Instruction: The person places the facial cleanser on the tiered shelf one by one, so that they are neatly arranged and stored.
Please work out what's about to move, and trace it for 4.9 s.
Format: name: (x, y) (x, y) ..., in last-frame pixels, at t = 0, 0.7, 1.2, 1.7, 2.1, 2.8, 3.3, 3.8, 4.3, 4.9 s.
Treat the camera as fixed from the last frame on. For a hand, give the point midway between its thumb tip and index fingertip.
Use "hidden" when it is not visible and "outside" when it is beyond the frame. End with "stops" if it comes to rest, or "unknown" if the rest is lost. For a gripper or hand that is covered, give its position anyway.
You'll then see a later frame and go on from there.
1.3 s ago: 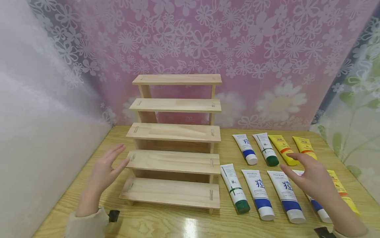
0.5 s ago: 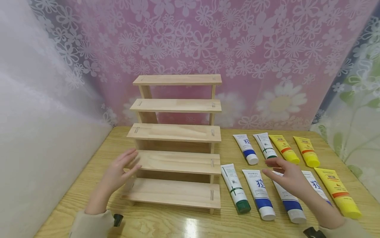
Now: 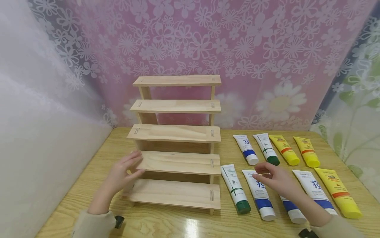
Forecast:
white tube with green cap: (236, 190) (236, 190) (236, 190) (236, 190) (234, 189) (233, 189) (233, 188) (237, 183) (242, 169) (243, 158)
right hand: (256, 170) (247, 180) (242, 182) (239, 183) (237, 185) (236, 186) (237, 185) (242, 179) (248, 168) (248, 156)

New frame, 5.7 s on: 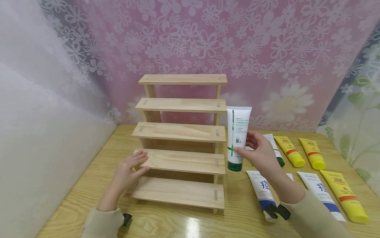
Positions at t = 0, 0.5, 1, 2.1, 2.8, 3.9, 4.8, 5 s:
white tube with green cap: (237, 138) (226, 121) (214, 104) (200, 70) (197, 53) (193, 52) (189, 53) (190, 52)
right hand: (240, 139) (230, 123) (218, 107) (203, 74) (200, 58) (198, 57) (196, 62) (196, 64)

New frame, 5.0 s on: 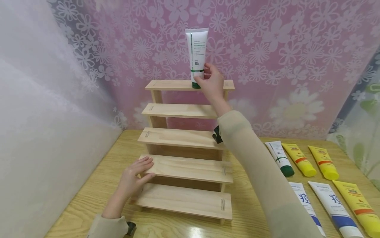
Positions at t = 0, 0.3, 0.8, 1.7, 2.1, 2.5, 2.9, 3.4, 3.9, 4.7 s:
right hand: (203, 70) (202, 70) (199, 71) (204, 72) (205, 84) (211, 99) (222, 115) (233, 131) (243, 148) (258, 167)

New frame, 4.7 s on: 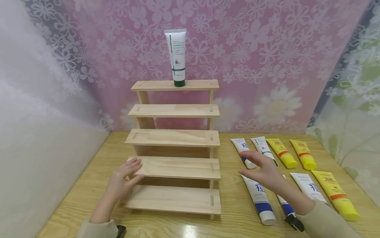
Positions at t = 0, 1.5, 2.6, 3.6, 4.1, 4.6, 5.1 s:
white tube with blue band: (258, 198) (258, 198) (258, 198) (258, 197) (258, 194) (257, 181) (256, 170)
right hand: (242, 162) (260, 186) (262, 190) (263, 195) (264, 193) (263, 182) (260, 170)

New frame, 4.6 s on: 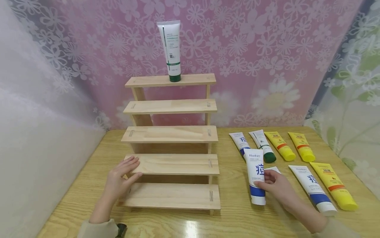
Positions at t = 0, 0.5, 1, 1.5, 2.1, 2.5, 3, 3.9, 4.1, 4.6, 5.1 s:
white tube with blue band: (256, 177) (255, 166) (253, 155) (245, 145) (230, 137) (219, 132) (207, 123) (185, 110) (182, 107) (171, 102) (165, 94)
right hand: (261, 176) (259, 164) (256, 156) (248, 148) (234, 141) (223, 136) (211, 127) (190, 114) (186, 111) (176, 106) (171, 97)

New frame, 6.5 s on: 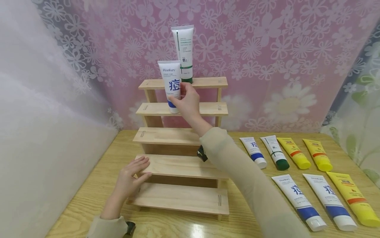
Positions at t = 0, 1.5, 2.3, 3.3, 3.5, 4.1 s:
right hand: (177, 90) (171, 90) (178, 98) (203, 124) (214, 130) (238, 144)

